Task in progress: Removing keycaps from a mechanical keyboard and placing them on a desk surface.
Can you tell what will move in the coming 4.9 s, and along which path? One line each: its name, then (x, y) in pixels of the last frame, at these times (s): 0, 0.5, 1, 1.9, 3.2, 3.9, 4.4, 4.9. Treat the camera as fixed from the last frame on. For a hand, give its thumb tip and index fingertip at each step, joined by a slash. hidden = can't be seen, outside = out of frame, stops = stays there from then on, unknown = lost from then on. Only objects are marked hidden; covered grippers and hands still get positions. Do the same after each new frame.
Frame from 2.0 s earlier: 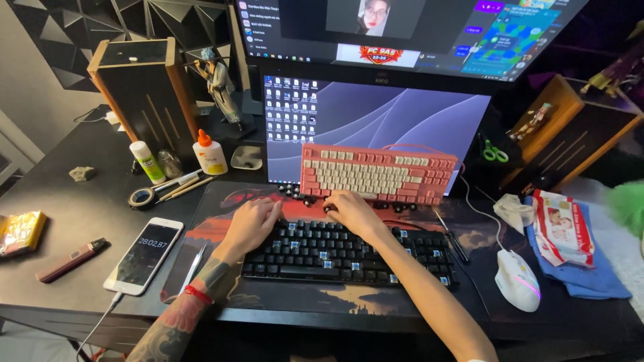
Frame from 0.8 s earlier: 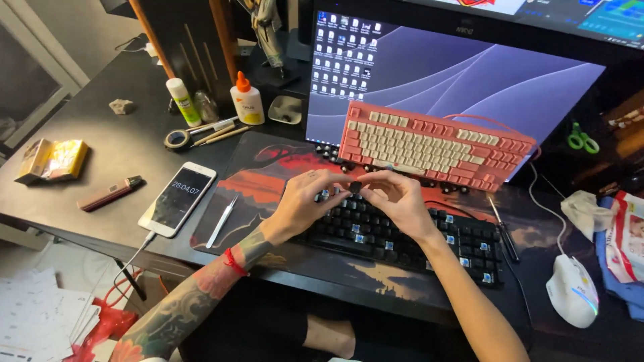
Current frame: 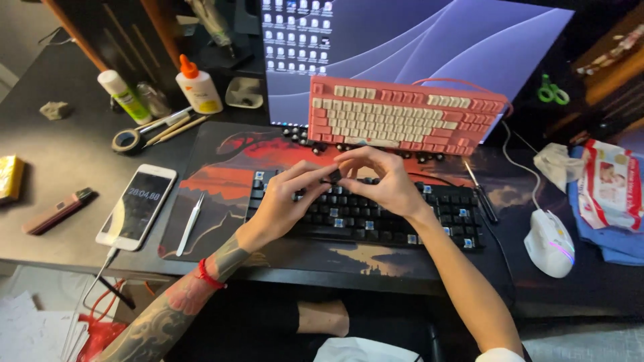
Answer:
black keycap: (335, 176) (331, 174) (333, 181) (395, 183) (389, 197) (388, 203) (402, 198) (402, 198)
left hand: (327, 184)/(337, 166) (316, 174)/(319, 137) (319, 176)/(323, 144) (328, 192)/(319, 195) stops
right hand: (339, 181)/(335, 156) (334, 179)/(327, 167) (336, 186)/(334, 169) (390, 184)/(390, 177) (385, 205)/(395, 215) (384, 210)/(390, 215) (387, 163)/(384, 155) (392, 160)/(388, 148)

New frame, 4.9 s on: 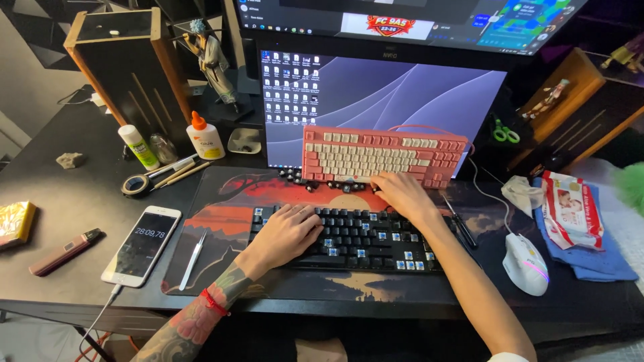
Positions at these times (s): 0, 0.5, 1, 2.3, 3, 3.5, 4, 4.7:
black keycap: (375, 186) (421, 166) (424, 175) (379, 219) (372, 219) (373, 222) stops
black keycap: hidden hidden (406, 192) (406, 192) (406, 192) (406, 192) (406, 192) (390, 188)
right hand: (377, 196)/(373, 185) (422, 174)/(421, 150) (424, 183)/(427, 169) (377, 226)/(373, 218) (370, 223)/(369, 220) (369, 229)/(371, 229) (373, 220)/(377, 224) (390, 193)/(386, 187)

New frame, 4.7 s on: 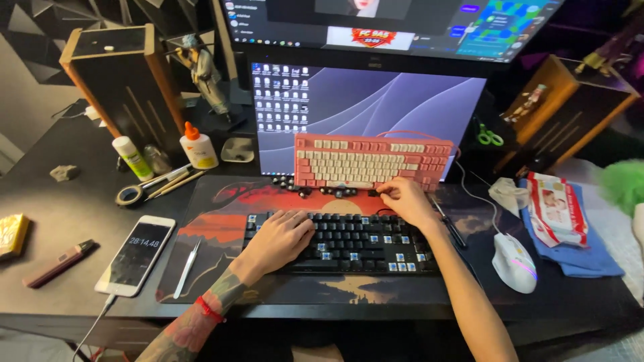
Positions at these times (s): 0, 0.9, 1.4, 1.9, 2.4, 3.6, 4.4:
black keycap: (380, 192) (380, 195) (396, 203) (386, 240) (387, 243) (396, 241) (396, 241)
left hand: (312, 230)/(308, 234) (309, 227)/(303, 232) (274, 206)/(272, 208) (278, 211)/(275, 213) (278, 213)/(276, 215) stops
right hand: (380, 197)/(377, 192) (380, 201)/(379, 187) (396, 211)/(396, 198) (387, 244)/(387, 239) (388, 249)/(389, 251) (394, 206)/(395, 200) (405, 197)/(400, 184)

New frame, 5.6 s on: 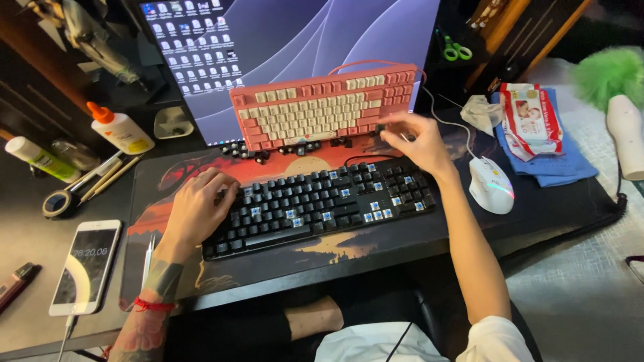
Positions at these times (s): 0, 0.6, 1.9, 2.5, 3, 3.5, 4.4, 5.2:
black keycap: (380, 129) (334, 222) (381, 168) (382, 169) (385, 171) (382, 168) (379, 173) (378, 172)
left hand: (236, 183)/(234, 189) (324, 233)/(331, 215) (325, 241)/(328, 232) stops
right hand: (379, 134)/(377, 120) (338, 230)/(334, 218) (383, 175)/(382, 172) (384, 177)/(378, 162) (387, 176)/(381, 166) (383, 174)/(379, 160) (380, 177)/(377, 167) (382, 178)/(376, 164)

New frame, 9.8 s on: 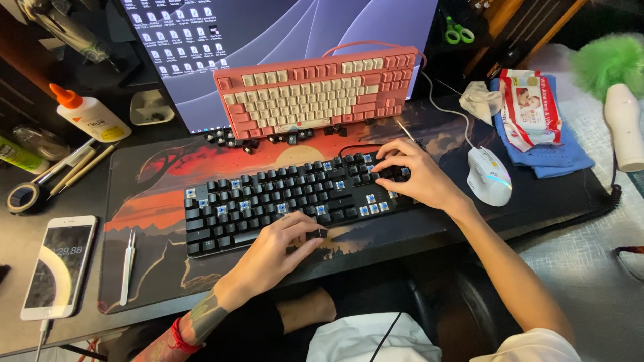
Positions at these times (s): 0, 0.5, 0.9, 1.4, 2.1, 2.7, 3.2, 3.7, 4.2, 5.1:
black keycap: (318, 233) (323, 235) (331, 247) (381, 156) (375, 162) (369, 156) (368, 156) (367, 154) (336, 160) hidden
left hand: (319, 242)/(323, 234) (324, 247)/(326, 239) (332, 255)/(335, 251) (321, 240)/(333, 235) (323, 241)/(332, 236) (324, 243)/(330, 247) (324, 243)/(329, 246) (323, 241)/(328, 245) (289, 207)/(290, 206) (242, 182)/(242, 163)
right hand: (378, 180)/(373, 174) (375, 194)/(369, 167) (335, 256)/(328, 240) (381, 166)/(378, 154) (377, 166)/(372, 158) (372, 160)/(368, 154) (371, 160)/(369, 159) (374, 162)/(372, 161) (333, 146)/(328, 140) (262, 163)/(255, 164)

